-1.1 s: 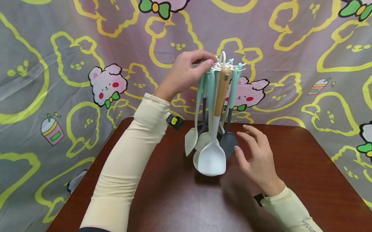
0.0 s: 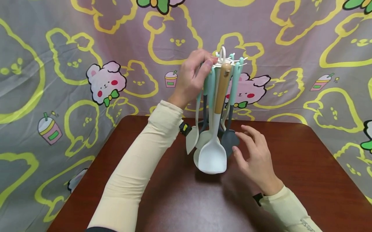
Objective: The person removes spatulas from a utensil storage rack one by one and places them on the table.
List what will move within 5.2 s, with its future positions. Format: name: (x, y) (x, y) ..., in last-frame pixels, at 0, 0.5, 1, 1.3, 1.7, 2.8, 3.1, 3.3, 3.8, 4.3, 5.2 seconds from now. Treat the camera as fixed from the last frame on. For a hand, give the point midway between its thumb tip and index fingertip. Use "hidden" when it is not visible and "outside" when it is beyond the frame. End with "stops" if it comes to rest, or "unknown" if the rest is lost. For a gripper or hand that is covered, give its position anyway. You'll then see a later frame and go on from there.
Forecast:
right hand: (236, 141) (232, 140) (231, 136) (228, 132) (224, 126) (217, 120) (214, 121) (213, 122) (214, 121) (215, 122) (216, 124)

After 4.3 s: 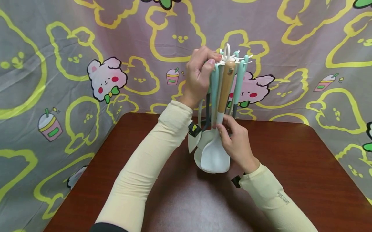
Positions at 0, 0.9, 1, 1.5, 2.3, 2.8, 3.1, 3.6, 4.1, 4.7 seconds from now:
white spatula with wooden handle: (220, 119) (222, 119) (222, 119) (221, 119) (222, 119) (223, 118) (224, 119) (226, 120) (231, 121) (236, 123)
right hand: (217, 122) (218, 124) (218, 123) (217, 123) (219, 122) (219, 121) (220, 122) (222, 122) (228, 123) (231, 125)

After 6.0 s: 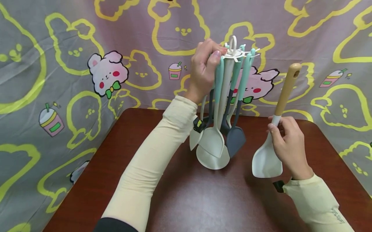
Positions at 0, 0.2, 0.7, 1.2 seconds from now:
white spatula with wooden handle: (275, 122) (278, 121) (284, 124) (289, 130)
right hand: (270, 123) (274, 123) (280, 128) (287, 133)

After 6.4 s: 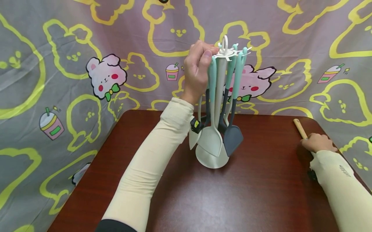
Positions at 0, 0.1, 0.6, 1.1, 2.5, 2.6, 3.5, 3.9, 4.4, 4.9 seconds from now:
white spatula with wooden handle: (313, 152) (313, 152) (318, 159) stops
right hand: (310, 142) (310, 140) (301, 126) (289, 115) (269, 105) (266, 105) (251, 104) (247, 102) (242, 99) (238, 97)

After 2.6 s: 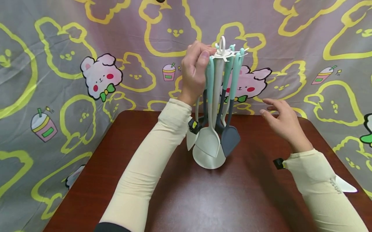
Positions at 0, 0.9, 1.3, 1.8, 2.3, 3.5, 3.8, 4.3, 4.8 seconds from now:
right hand: (263, 106) (248, 105) (244, 103) (239, 100) (235, 98) (230, 105) stops

